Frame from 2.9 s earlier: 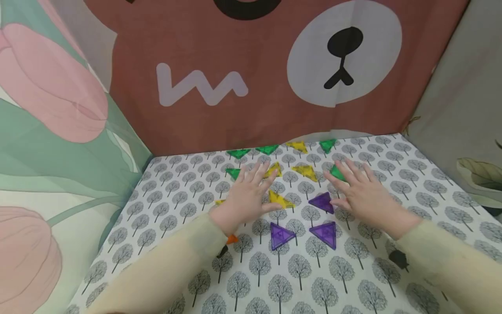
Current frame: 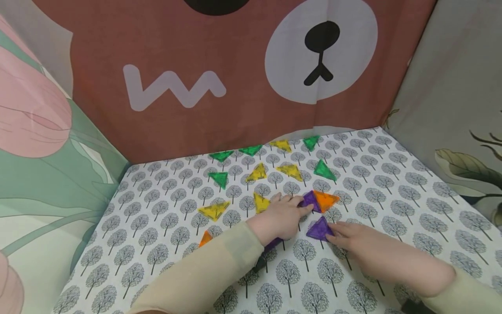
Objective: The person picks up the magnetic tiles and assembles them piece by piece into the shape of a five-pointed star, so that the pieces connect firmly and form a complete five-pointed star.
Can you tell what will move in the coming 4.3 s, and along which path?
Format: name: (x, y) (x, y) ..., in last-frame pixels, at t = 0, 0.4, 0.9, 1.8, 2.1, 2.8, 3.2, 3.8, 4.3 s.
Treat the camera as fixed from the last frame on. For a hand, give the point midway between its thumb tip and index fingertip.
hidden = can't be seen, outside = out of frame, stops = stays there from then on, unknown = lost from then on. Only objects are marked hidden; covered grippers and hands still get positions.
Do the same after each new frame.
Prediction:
purple triangle tile: (320, 230) (340, 223) (340, 212) (336, 206) stops
purple triangle tile: (271, 244) (271, 244) (271, 244) (271, 244) (269, 241) (289, 233) (304, 226) (308, 219) (308, 221)
right hand: (341, 247) (357, 237) (357, 228) (349, 220) stops

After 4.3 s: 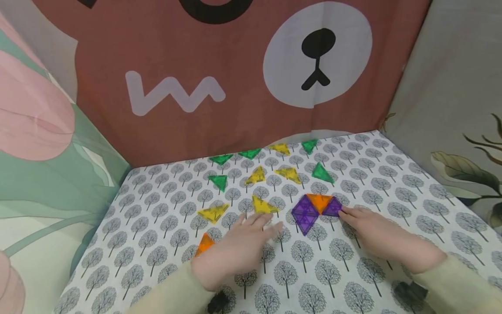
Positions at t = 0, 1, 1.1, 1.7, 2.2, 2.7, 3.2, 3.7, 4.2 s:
orange triangle tile: (205, 245) (245, 253) (254, 254) (334, 267) (341, 237) (340, 231) (335, 224) (334, 220) (333, 219)
left hand: (271, 235) (238, 270) (247, 270) (318, 279) (327, 245) (326, 237) (320, 230) (293, 228) (292, 228)
right hand: (349, 222) (349, 222) (350, 222) (354, 222) (353, 223) (351, 221) (351, 220) (346, 214) (342, 211)

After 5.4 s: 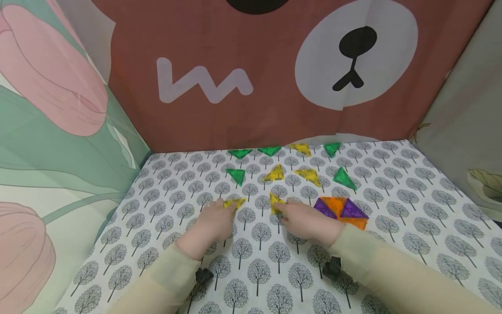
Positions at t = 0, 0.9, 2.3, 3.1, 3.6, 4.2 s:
yellow triangle tile: (233, 204) (245, 205) (254, 206) stops
yellow triangle tile: (276, 203) (271, 206) hidden (265, 207) stops
left hand: (235, 212) (245, 213) (250, 214) (250, 214) (238, 187) (235, 176)

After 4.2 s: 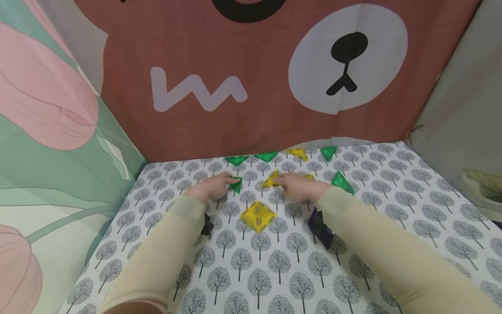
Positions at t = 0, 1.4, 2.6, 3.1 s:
yellow triangle tile: (271, 180) (260, 183) stops
green triangle tile: (236, 184) (248, 182) (248, 183) hidden
left hand: (233, 183) (244, 183) (244, 186) (255, 177)
right hand: (278, 185) (269, 190) (266, 187) (314, 161)

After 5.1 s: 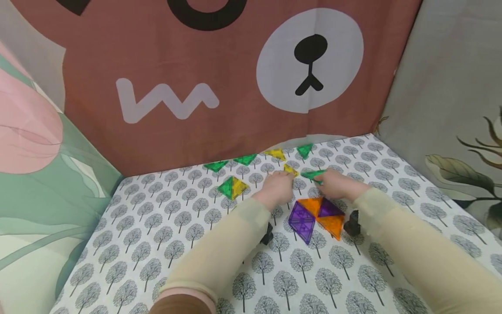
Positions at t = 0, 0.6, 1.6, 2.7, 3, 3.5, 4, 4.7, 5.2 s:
green triangle tile: (313, 175) (314, 176) (313, 176) (304, 175) (304, 174) (305, 175) (301, 175) (300, 176) (301, 183)
left hand: (293, 182) (290, 194) (283, 198) (282, 182) (291, 184) (292, 188) (292, 187) (294, 188) (279, 173)
right hand: (317, 182) (318, 183) (319, 183) (307, 180) (308, 183) (307, 185) (305, 185) (309, 185) (294, 173)

